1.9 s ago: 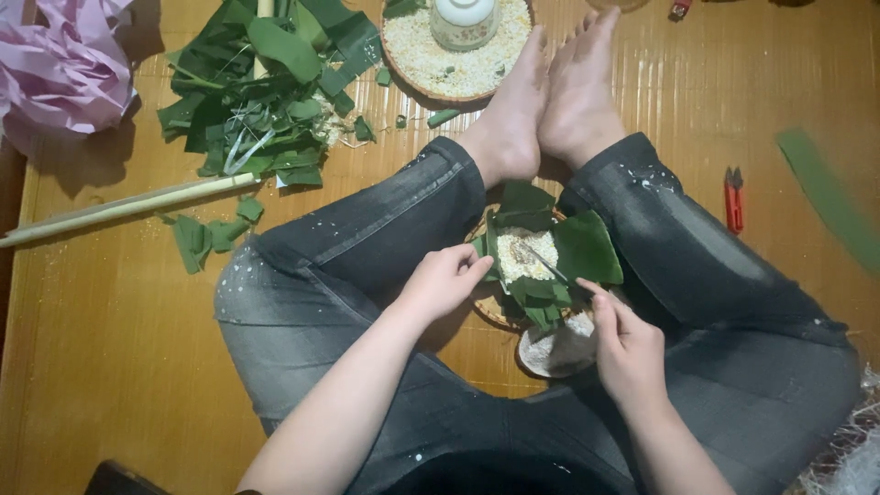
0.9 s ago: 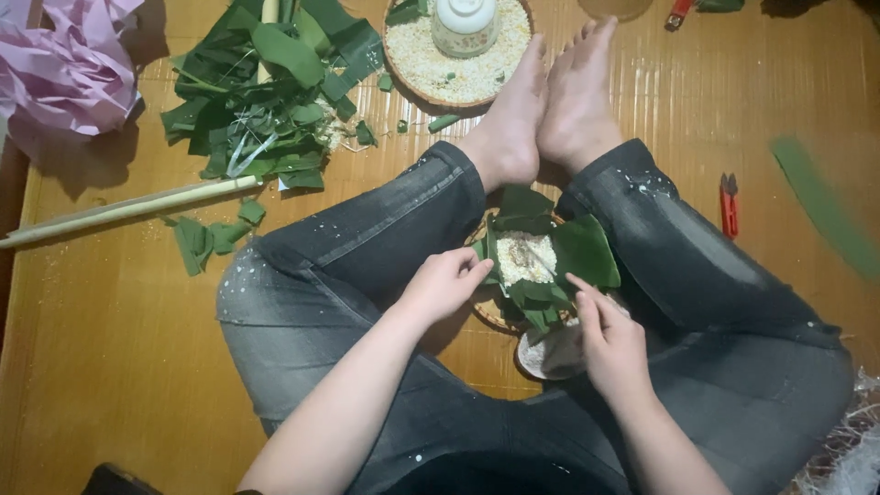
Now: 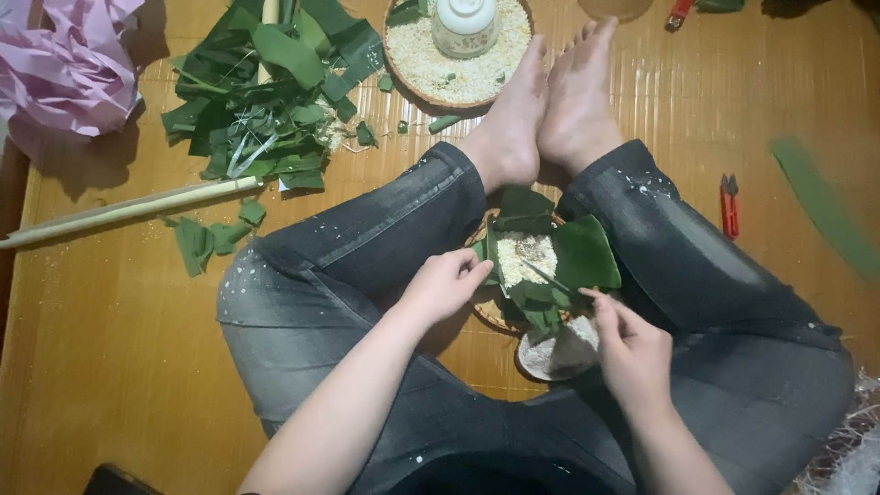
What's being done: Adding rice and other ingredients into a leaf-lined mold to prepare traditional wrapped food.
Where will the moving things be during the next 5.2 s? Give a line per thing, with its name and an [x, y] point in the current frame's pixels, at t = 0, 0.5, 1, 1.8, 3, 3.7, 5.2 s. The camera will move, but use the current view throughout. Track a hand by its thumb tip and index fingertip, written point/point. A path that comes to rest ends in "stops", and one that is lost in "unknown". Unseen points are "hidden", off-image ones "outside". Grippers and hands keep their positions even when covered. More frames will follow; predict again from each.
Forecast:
small knife with dark handle: [567, 287] [562, 279] [558, 287] [567, 282] [356, 105] [354, 98] [382, 51]
white ceramic bowl with floral pattern: [465, 26] [465, 26] [465, 26] [465, 26] [465, 7] outside [492, 23]
left hand: [485, 267]/[471, 287] [485, 267]/[473, 286] [485, 268]/[473, 285] [488, 266]/[471, 290] [370, 111]/[407, 124] [375, 105]/[404, 116] [406, 42]/[418, 62]
right hand: [602, 305]/[590, 295] [599, 302]/[583, 290] [587, 309]/[578, 295] [600, 304]/[589, 291] [449, 33]/outside [473, 12]/outside [505, 2]/outside

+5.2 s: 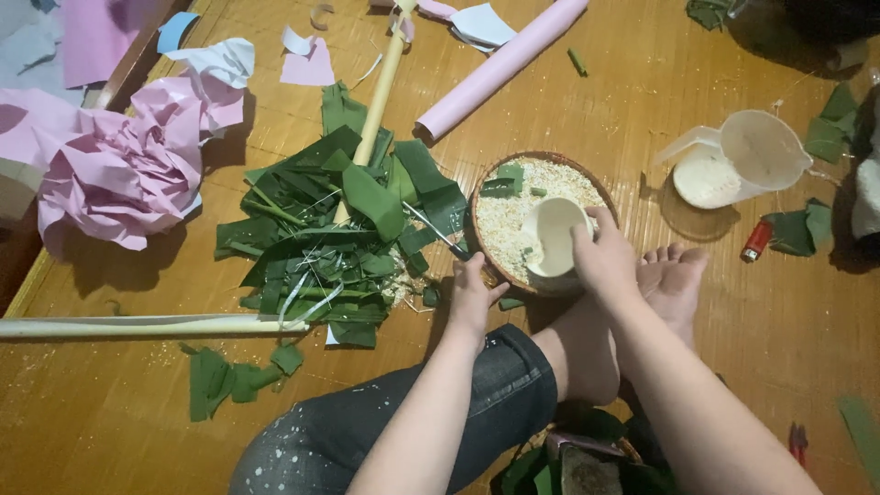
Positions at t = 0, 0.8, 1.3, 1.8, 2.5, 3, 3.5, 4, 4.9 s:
small knife with dark handle: [454, 247] [450, 243] [455, 244] [469, 251] [490, 271] [492, 266] [509, 272] [486, 264] [497, 281]
white ceramic bowl with floral pattern: [558, 238] [578, 203] [542, 215] [531, 223] [532, 226] [536, 226] stops
left hand: [484, 253]/[484, 259] [482, 255]/[475, 241] [486, 253]/[476, 243] [484, 270]/[477, 284] [495, 299]/[500, 307] [497, 296]/[502, 304] [504, 299]/[509, 310] [494, 276]/[488, 306] [504, 288]/[491, 322]
right hand: [578, 230]/[585, 215] [590, 203]/[601, 181] [553, 216]/[565, 190] [541, 224]/[557, 195] [540, 227]/[556, 196] [543, 230]/[561, 201] stops

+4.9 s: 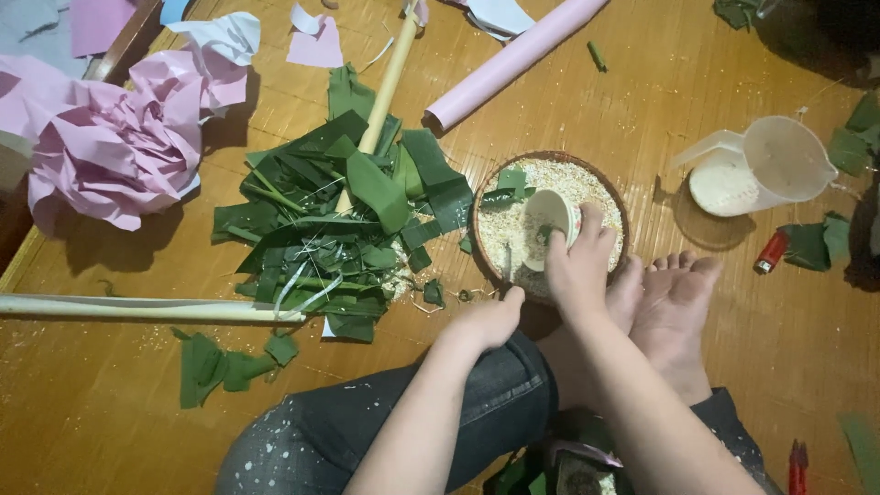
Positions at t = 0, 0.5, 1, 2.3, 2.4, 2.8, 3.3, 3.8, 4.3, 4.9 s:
small knife with dark handle: [507, 279] [519, 257] [501, 258] outside outside outside outside outside outside outside
white ceramic bowl with floral pattern: [551, 228] [571, 226] [671, 244] outside outside outside outside outside outside outside
left hand: [515, 287]/[498, 321] [519, 274]/[516, 294] [508, 279]/[509, 299] outside outside outside outside outside outside outside
right hand: [556, 237]/[581, 206] [596, 222]/[611, 222] [718, 229]/[703, 231] outside outside outside/[703, 493] outside/[691, 491] outside outside outside

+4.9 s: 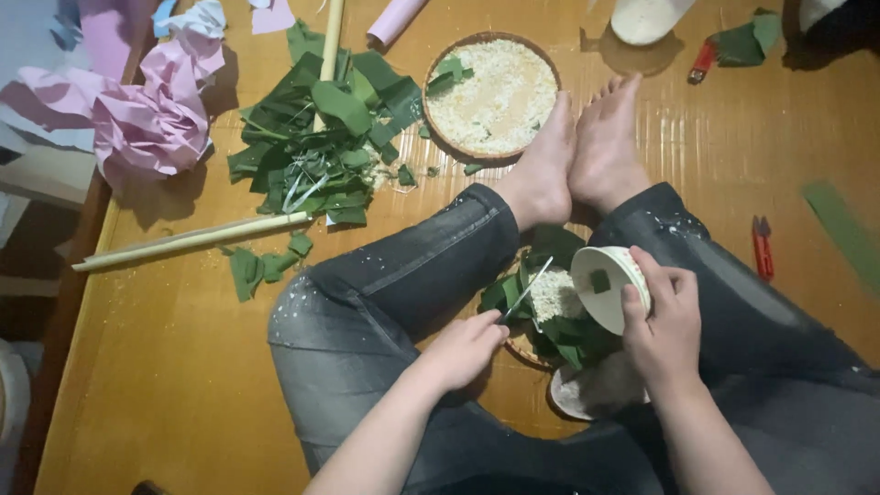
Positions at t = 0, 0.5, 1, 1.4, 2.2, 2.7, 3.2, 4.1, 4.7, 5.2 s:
small knife with dark handle: [512, 309] [514, 308] [517, 314] [512, 301] [502, 287] [464, 282] [573, 318] [576, 324] [598, 322] [585, 325]
white ceramic bowl with floral pattern: [610, 289] [611, 291] [621, 294] [673, 259] [559, 53] [489, 76] stops
left hand: [501, 333]/[503, 317] [500, 333]/[501, 318] [504, 335]/[502, 319] [498, 329]/[499, 323] [490, 312]/[497, 322] [469, 303]/[493, 302] [571, 356]/[566, 345] [518, 304]/[499, 324] stops
right hand: [630, 289]/[637, 252] [629, 291]/[636, 258] [638, 288]/[645, 255] [736, 251]/[704, 229] [545, 64]/[594, 26] [572, 134]/[572, 120] [588, 371]/[581, 323] [593, 375]/[587, 329] [608, 368]/[608, 326] [600, 372]/[599, 328]

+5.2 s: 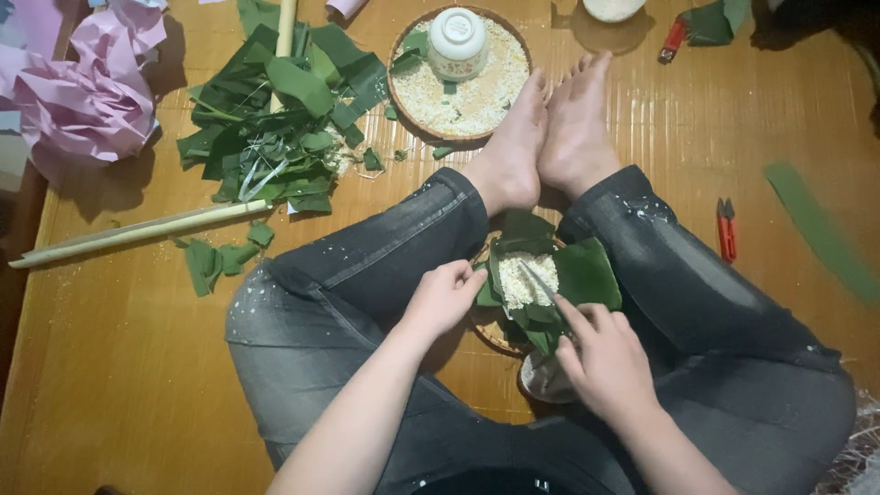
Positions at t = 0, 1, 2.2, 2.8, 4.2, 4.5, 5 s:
small knife with dark handle: [553, 296] [566, 324] [580, 311] [563, 302] [573, 301] [562, 313] [561, 314]
right hand: [567, 341]/[566, 298] [593, 352]/[582, 324] [588, 342]/[590, 313] [577, 341]/[574, 309] [596, 331]/[581, 309] [586, 334]/[570, 314] [599, 337]/[581, 319]

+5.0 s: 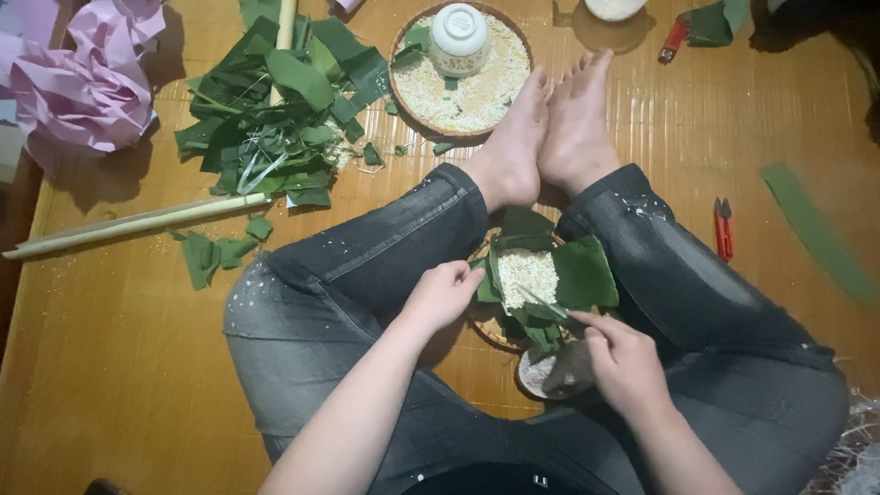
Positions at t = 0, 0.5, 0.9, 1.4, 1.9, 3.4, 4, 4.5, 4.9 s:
small knife with dark handle: [560, 312] [582, 308] [573, 303] [570, 296] [566, 296] [569, 242] [575, 277] [586, 306] [577, 293]
right hand: [597, 336]/[579, 317] [613, 333]/[595, 316] [594, 322]/[582, 308] [596, 328]/[582, 305] [591, 324]/[577, 302] [575, 239]/[582, 238] [602, 284]/[603, 278] [612, 307]/[608, 306] [604, 301]/[598, 300]

